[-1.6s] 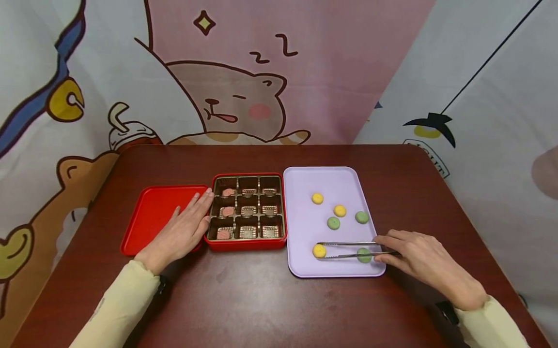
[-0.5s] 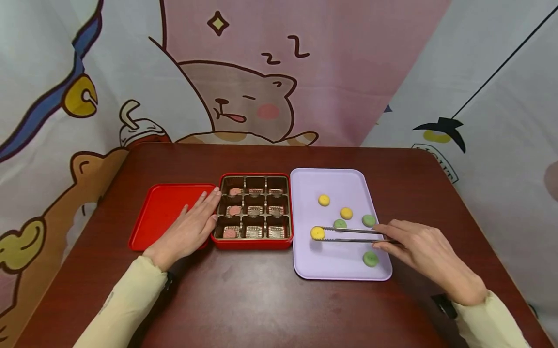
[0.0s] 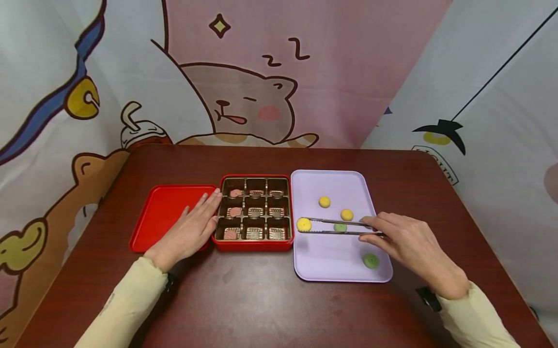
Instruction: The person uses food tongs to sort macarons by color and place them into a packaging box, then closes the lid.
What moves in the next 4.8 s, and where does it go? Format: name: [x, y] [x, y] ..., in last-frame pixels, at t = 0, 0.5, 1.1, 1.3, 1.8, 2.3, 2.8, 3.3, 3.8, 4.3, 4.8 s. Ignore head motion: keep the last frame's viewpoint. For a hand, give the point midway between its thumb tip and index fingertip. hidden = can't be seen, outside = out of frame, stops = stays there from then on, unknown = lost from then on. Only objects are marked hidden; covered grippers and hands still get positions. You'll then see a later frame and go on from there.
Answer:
metal food tongs: [345, 227] [326, 223] [304, 223] [301, 224] [296, 225] [295, 225] [296, 222] [338, 201] [360, 207] stops
yellow macaron: [303, 224] [284, 221] [262, 223] [259, 224] [254, 227] [253, 227] [256, 233] stops
right hand: [367, 235] [347, 229] [325, 228] [320, 229] [312, 230] [311, 228] [317, 225] [359, 213] [382, 218] stops

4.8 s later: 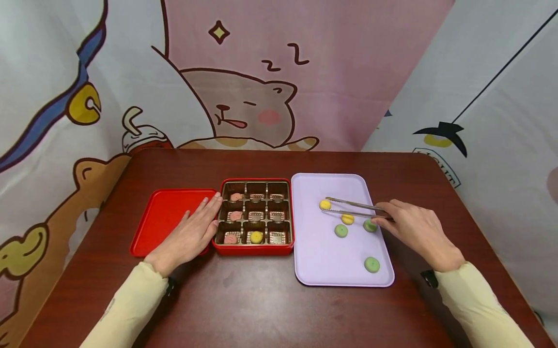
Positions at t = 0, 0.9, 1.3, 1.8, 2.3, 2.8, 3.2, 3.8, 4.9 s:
metal food tongs: [362, 210] [363, 210] [362, 209] [353, 208] [342, 209] [325, 208] [310, 208] [299, 208] [293, 207]
yellow macaron: [325, 205] [325, 205] [325, 202] [315, 200] [302, 203] [285, 204] [268, 206] [260, 208] [255, 214]
right hand: [383, 219] [381, 219] [382, 218] [378, 219] [363, 218] [348, 215] [331, 214] [318, 213] [312, 211]

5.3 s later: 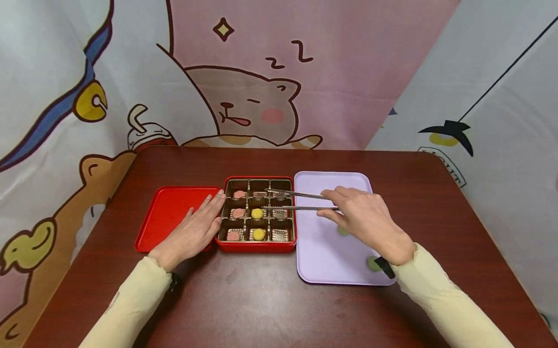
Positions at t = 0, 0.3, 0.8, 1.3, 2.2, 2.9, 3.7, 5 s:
metal food tongs: [305, 202] [325, 197] [358, 201] [387, 211] [392, 219] [393, 214] stops
yellow macaron: [351, 217] [351, 217] [351, 217] [351, 217] [351, 217] [353, 210] [353, 209] [351, 205]
right hand: [328, 207] [350, 205] [385, 212] [414, 225] [420, 229] [413, 224] stops

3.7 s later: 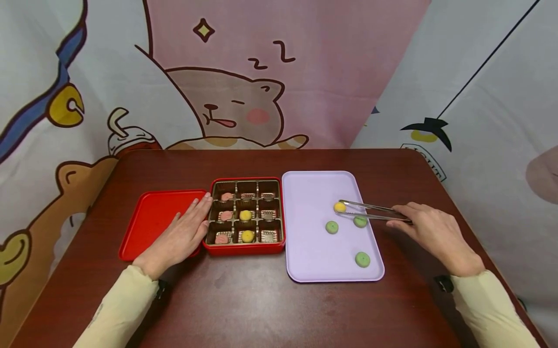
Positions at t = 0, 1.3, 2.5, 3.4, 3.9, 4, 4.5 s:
metal food tongs: [378, 212] [375, 210] [352, 203] [325, 193] [309, 192] [306, 191] [292, 190]
yellow macaron: [340, 207] [338, 203] [314, 196] [285, 190] [268, 191] [265, 190] [254, 189]
right hand: [399, 221] [399, 218] [376, 210] [348, 199] [330, 196] [326, 195] [311, 193]

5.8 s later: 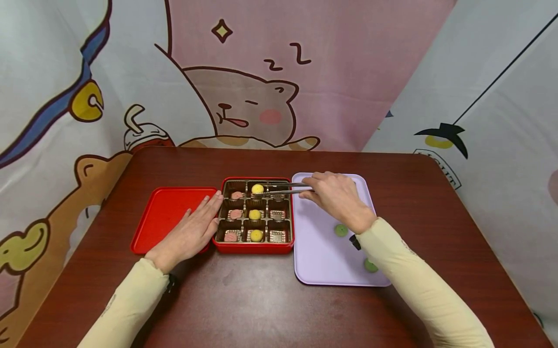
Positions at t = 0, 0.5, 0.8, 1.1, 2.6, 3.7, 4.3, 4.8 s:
metal food tongs: [294, 189] [292, 188] [294, 187] [302, 186] [367, 213] [383, 233] stops
right hand: [307, 191] [307, 189] [312, 189] [323, 190] [396, 226] [409, 240] stops

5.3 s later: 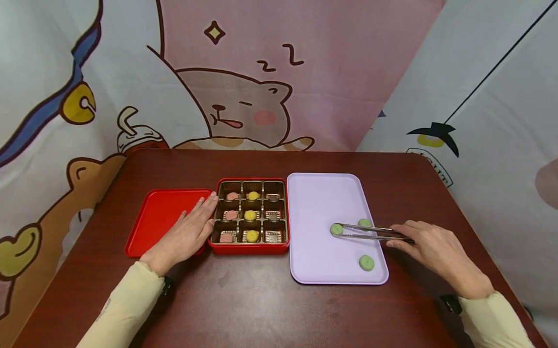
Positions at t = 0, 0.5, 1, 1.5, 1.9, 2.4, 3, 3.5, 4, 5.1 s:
metal food tongs: [375, 233] [373, 230] [367, 227] [357, 224] [342, 223] [324, 226] [317, 227] [315, 226] [337, 220] [407, 232]
green macaron: [337, 229] [335, 225] [327, 223] [318, 220] [301, 220] [282, 227] [276, 231] stops
right hand: [398, 239] [397, 236] [391, 235] [378, 231] [363, 228] [343, 229] [335, 229] [335, 228] [362, 227] [434, 243]

